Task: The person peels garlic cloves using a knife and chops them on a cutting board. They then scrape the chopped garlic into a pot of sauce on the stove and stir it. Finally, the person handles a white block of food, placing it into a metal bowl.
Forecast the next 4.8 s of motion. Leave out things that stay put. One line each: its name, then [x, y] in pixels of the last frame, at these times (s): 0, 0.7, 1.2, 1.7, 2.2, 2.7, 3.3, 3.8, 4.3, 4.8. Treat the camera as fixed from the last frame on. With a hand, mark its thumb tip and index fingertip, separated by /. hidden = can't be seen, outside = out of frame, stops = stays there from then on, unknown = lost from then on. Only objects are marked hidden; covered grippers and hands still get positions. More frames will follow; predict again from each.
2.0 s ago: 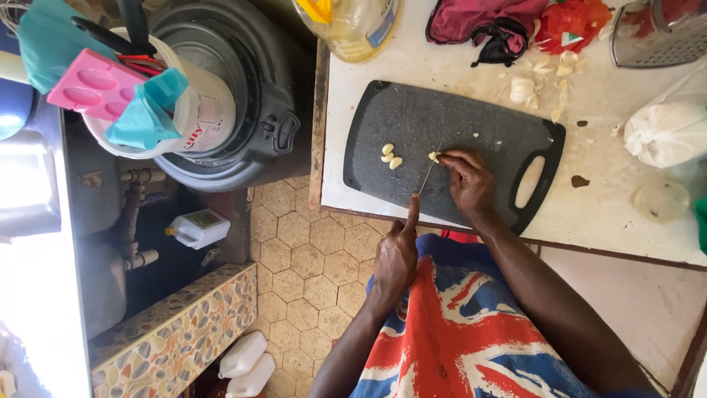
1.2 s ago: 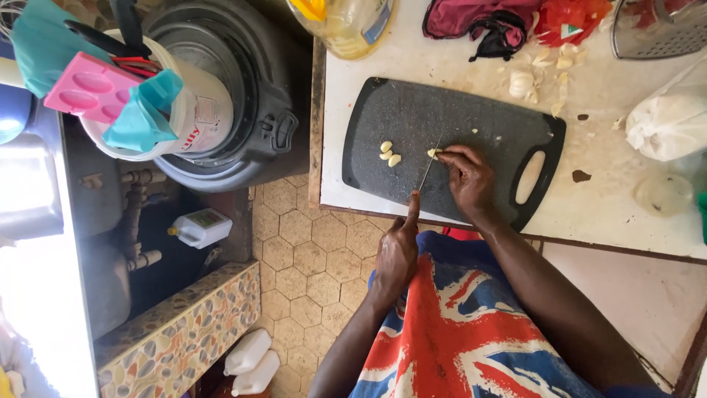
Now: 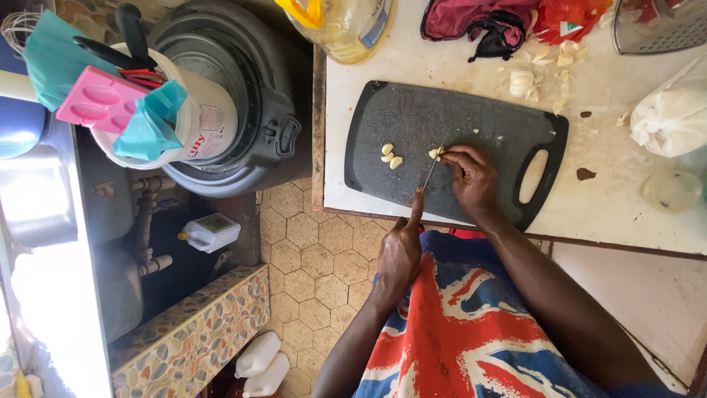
kitchen knife: [429, 174] [430, 177] [425, 182] [431, 183] [433, 175] [429, 185] [431, 181] [434, 174] [433, 182] [415, 201]
left hand: [409, 231]/[420, 192] [409, 232]/[420, 194] [411, 243]/[418, 202] [415, 242]/[422, 199] [414, 232]/[423, 195] [419, 250]/[419, 201] [416, 246]/[421, 201] [416, 232]/[424, 193] [419, 245]/[423, 201] [398, 255]/[401, 216]
right hand: [449, 157]/[441, 160] [453, 156]/[440, 158] [454, 156]/[444, 157] [455, 156]/[444, 158] [457, 155]/[445, 157] [457, 154]/[445, 156] [456, 154]/[446, 155] [453, 153]/[448, 154] [453, 154]/[449, 154] [417, 173]/[426, 145]

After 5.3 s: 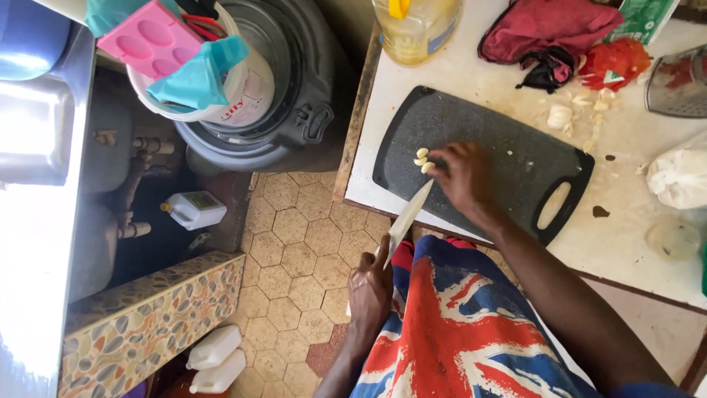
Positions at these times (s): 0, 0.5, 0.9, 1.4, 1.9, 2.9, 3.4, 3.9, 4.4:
kitchen knife: [405, 218] [436, 226] [454, 190] [462, 196] [478, 199] [467, 215] [458, 207] [457, 185] [455, 189]
peeled garlic clove: [428, 167] [455, 156] [495, 182] [479, 186] [479, 186] [479, 186] [479, 186] [479, 186] [473, 175]
left hand: [385, 262]/[383, 236] [417, 263]/[422, 233] [426, 236]/[437, 206] [439, 234]/[441, 210] [458, 235]/[462, 238] [444, 236]/[448, 225] [445, 213]/[443, 237] [440, 214]/[435, 236] [435, 232]/[441, 222]
right hand: [426, 166]/[431, 152] [456, 165]/[449, 150] [486, 181]/[492, 174] [522, 165]/[516, 157] [539, 156]/[544, 142] [483, 132]/[505, 116] [487, 131]/[501, 117] [490, 188]/[499, 168] [471, 187]/[477, 174]

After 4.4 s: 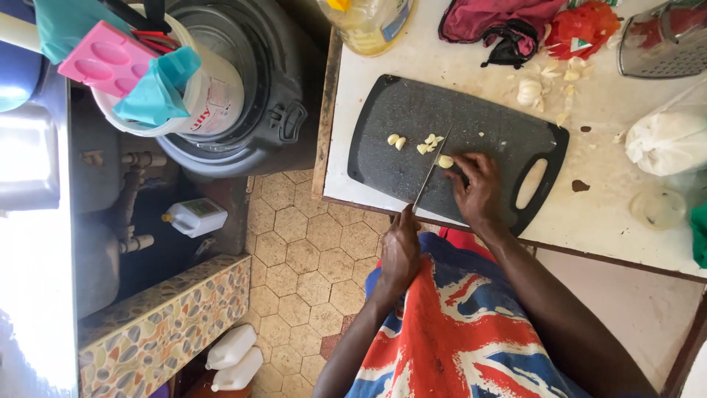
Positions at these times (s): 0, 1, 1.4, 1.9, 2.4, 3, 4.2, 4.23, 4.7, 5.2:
left hand: [410, 223]/[416, 212] [411, 240]/[421, 193] [416, 235]/[425, 192] [412, 241]/[423, 196] [410, 249]/[418, 203] [416, 251]/[418, 207] [420, 237]/[423, 195] [419, 236]/[424, 194] [405, 249]/[415, 210] [420, 251]/[423, 207]

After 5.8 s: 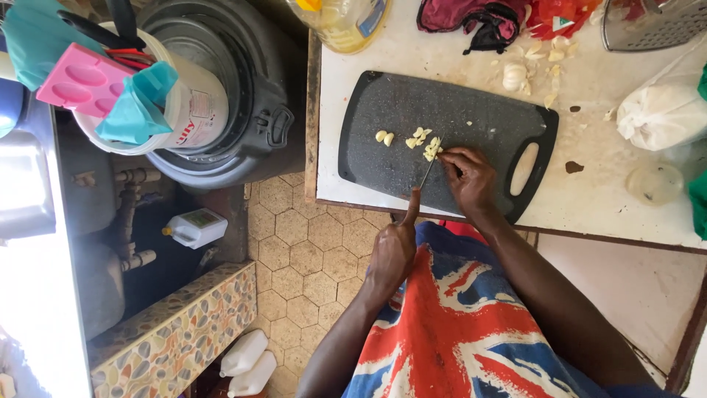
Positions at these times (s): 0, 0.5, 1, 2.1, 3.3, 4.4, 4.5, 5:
kitchen knife: [428, 171] [426, 175] [427, 178] [427, 203] [439, 188] [432, 189] [431, 188] [435, 177]
peeled garlic clove: [381, 136] [381, 136] [381, 136] [374, 134] [455, 160] stops
left hand: [413, 234]/[414, 192] [410, 239]/[412, 197] [418, 242]/[418, 200] [410, 253]/[424, 212] [424, 220]/[415, 196] [422, 209]/[420, 206] stops
right hand: [444, 159]/[438, 159] [445, 158]/[439, 160] [445, 158]/[440, 159] [376, 136]/[369, 131] [490, 125]/[486, 109] [435, 107]/[447, 82] [433, 107]/[447, 82] [495, 126]/[496, 110]

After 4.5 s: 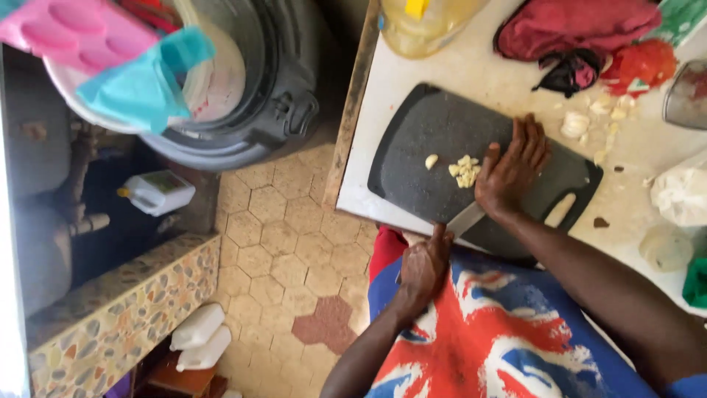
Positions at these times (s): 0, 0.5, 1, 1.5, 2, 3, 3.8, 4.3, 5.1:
kitchen knife: [464, 220] [476, 214] [462, 215] [455, 224] [462, 224] [485, 217] [484, 226] [481, 229] [479, 233]
peeled garlic clove: [509, 206] [509, 206] [497, 202] [496, 204] [495, 198] stops
left hand: [451, 239]/[446, 229] [456, 246]/[448, 236] [454, 253]/[447, 246] [451, 259]/[443, 245] [453, 263]/[447, 240] [450, 271]/[464, 235] [453, 286]/[470, 247] [457, 295]/[465, 254] [451, 303]/[462, 259]
right hand: [493, 143]/[513, 119] [558, 179]/[562, 163] [476, 201]/[502, 191] [474, 207]/[511, 194] [485, 209]/[505, 188] [496, 204]/[497, 200] stops

